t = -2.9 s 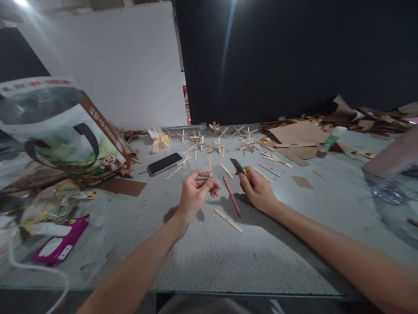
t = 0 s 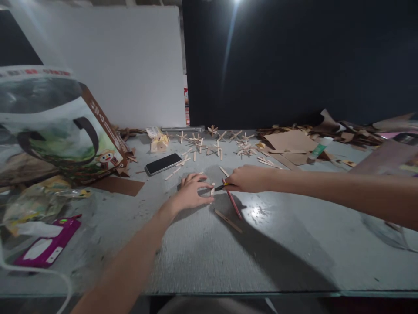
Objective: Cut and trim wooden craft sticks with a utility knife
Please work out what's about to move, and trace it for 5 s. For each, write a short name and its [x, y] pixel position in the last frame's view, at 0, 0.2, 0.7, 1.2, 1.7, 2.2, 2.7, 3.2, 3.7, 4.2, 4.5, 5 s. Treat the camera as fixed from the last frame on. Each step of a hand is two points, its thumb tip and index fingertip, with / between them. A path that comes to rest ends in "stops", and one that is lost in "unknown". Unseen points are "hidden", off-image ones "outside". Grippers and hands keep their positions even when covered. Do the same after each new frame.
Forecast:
yellow utility knife: [223, 185] [223, 185] [223, 186] [223, 186] [223, 186] [222, 187] [218, 187] [218, 188] [231, 179] [229, 183] [230, 181] [225, 187]
left hand: [213, 200]/[215, 190] [213, 200]/[215, 189] [214, 201]/[215, 189] [213, 200]/[214, 190] [213, 201]/[214, 190] [213, 201]/[214, 190] [214, 201]/[213, 185] [212, 201]/[212, 186] [207, 175]/[210, 170] [205, 178]/[204, 180] [211, 195]/[208, 196] [211, 195]/[212, 188]
right hand: [225, 189]/[232, 191] [224, 188]/[231, 190] [223, 189]/[230, 191] [223, 189]/[231, 191] [223, 190]/[229, 190] [222, 188]/[229, 188] [220, 190]/[223, 187] [219, 191]/[225, 189] [230, 184]/[230, 182] [231, 189]/[227, 186] [231, 188]/[226, 181] [228, 189]/[222, 188]

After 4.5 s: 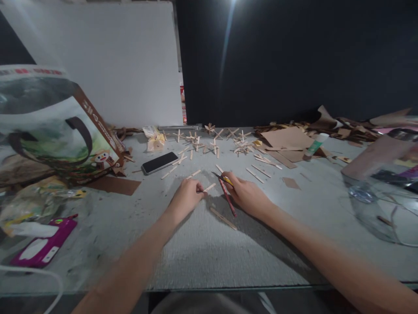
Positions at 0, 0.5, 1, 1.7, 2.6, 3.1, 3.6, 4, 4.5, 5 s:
yellow utility knife: [225, 180] [220, 185] [218, 185] [218, 185] [214, 186] [210, 187] [210, 185] [214, 181] [225, 176] [227, 175]
left hand: [207, 194]/[203, 195] [207, 193]/[207, 187] [208, 195]/[211, 185] [207, 196]/[210, 185] [208, 196]/[209, 186] [208, 196]/[209, 187] [201, 191]/[205, 179] [187, 178]/[194, 172] [206, 198]/[205, 201] [202, 197]/[203, 200]
right hand: [226, 186]/[221, 179] [223, 187]/[217, 186] [220, 188]/[226, 189] [219, 188]/[226, 189] [215, 188]/[224, 186] [211, 188]/[217, 184] [210, 191]/[215, 186] [213, 184]/[223, 184] [225, 179]/[228, 183] [225, 179]/[227, 186]

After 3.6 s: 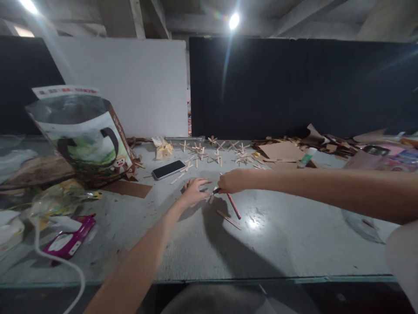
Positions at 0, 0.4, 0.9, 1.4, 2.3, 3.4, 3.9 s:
yellow utility knife: [217, 189] [222, 185] [231, 181] [233, 180] [227, 185] [234, 184] [232, 184]
wooden craft stick: [212, 195] [213, 195] [221, 197] [220, 198] [213, 179] [215, 187] [217, 189]
left hand: [209, 194]/[213, 184] [196, 182]/[202, 178] [214, 201]/[213, 204] [210, 200]/[210, 202] [219, 175]/[212, 178] [213, 191]/[207, 199] [214, 195]/[217, 188]
right hand: [217, 194]/[222, 190] [221, 188]/[229, 188] [231, 183]/[233, 188] [231, 183]/[233, 190] [229, 187]/[224, 186] [231, 185]/[229, 182] [233, 186]/[228, 183]

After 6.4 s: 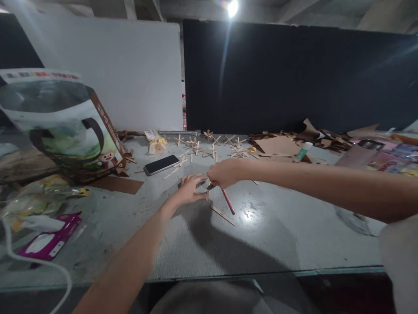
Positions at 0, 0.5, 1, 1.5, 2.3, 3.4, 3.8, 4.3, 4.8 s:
yellow utility knife: [212, 186] [213, 184] [218, 179] [233, 174] [225, 184] [228, 180] stops
wooden craft stick: [206, 191] [208, 191] [208, 191] [212, 194] [199, 168] [211, 177] stops
left hand: [210, 198]/[209, 180] [190, 171]/[194, 170] [194, 173]/[195, 176] [206, 197]/[203, 200] [204, 173]/[202, 181] [216, 177]/[214, 185] stops
right hand: [218, 183]/[219, 185] [218, 182]/[222, 186] [222, 177]/[221, 184] [235, 178]/[228, 171] [227, 186]/[217, 179] [231, 183]/[221, 177] stops

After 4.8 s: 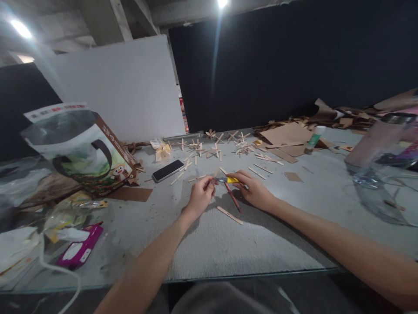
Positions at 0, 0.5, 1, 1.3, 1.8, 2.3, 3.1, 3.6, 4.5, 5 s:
yellow utility knife: [231, 180] [230, 182] [230, 182] [231, 178] [233, 177] [235, 179] [227, 179] [222, 184] [226, 188] [225, 188]
wooden craft stick: [212, 180] [213, 181] [216, 182] [214, 179] [216, 185] [215, 186] [214, 186] [213, 190] [219, 193] [219, 194]
left hand: [218, 179]/[217, 186] [219, 181]/[218, 188] [222, 182]/[219, 191] [217, 177]/[217, 185] [216, 188]/[208, 197] [212, 189]/[210, 194] [221, 194]/[216, 191] [219, 195]/[215, 185] [227, 202]/[223, 188] [228, 203]/[223, 187]
right hand: [234, 182]/[223, 177] [234, 182]/[222, 177] [235, 184]/[221, 179] [238, 180]/[225, 174] [234, 179]/[229, 177] [233, 184]/[232, 178] [231, 180]/[235, 180] [223, 185]/[230, 182] [228, 189]/[237, 186] [228, 189]/[237, 185]

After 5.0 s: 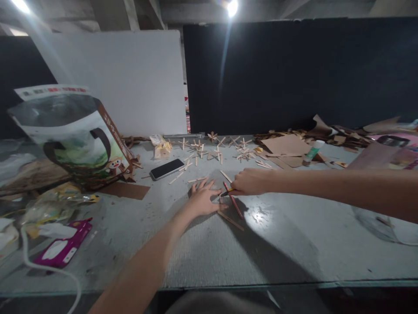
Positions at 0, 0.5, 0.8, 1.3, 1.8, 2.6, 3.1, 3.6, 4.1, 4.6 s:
yellow utility knife: [227, 192] [228, 193] [228, 193] [225, 192] [227, 192] [229, 180] [227, 183] [228, 191] stops
wooden craft stick: [220, 197] [220, 197] [220, 197] [220, 197] [221, 198] [219, 182] [214, 178] [217, 182] stops
left hand: [229, 208]/[224, 191] [228, 208]/[225, 191] [227, 208]/[225, 191] [227, 207]/[225, 190] [225, 205]/[224, 191] [209, 181]/[212, 187] [219, 185]/[218, 180] [213, 193]/[220, 184] stops
right hand: [230, 193]/[239, 190] [232, 194]/[240, 191] [231, 193]/[240, 190] [227, 195]/[231, 192] [228, 197]/[232, 192] [229, 182]/[239, 184] [228, 187]/[233, 186] [228, 194]/[227, 187] [229, 197]/[229, 193] [230, 196]/[229, 191]

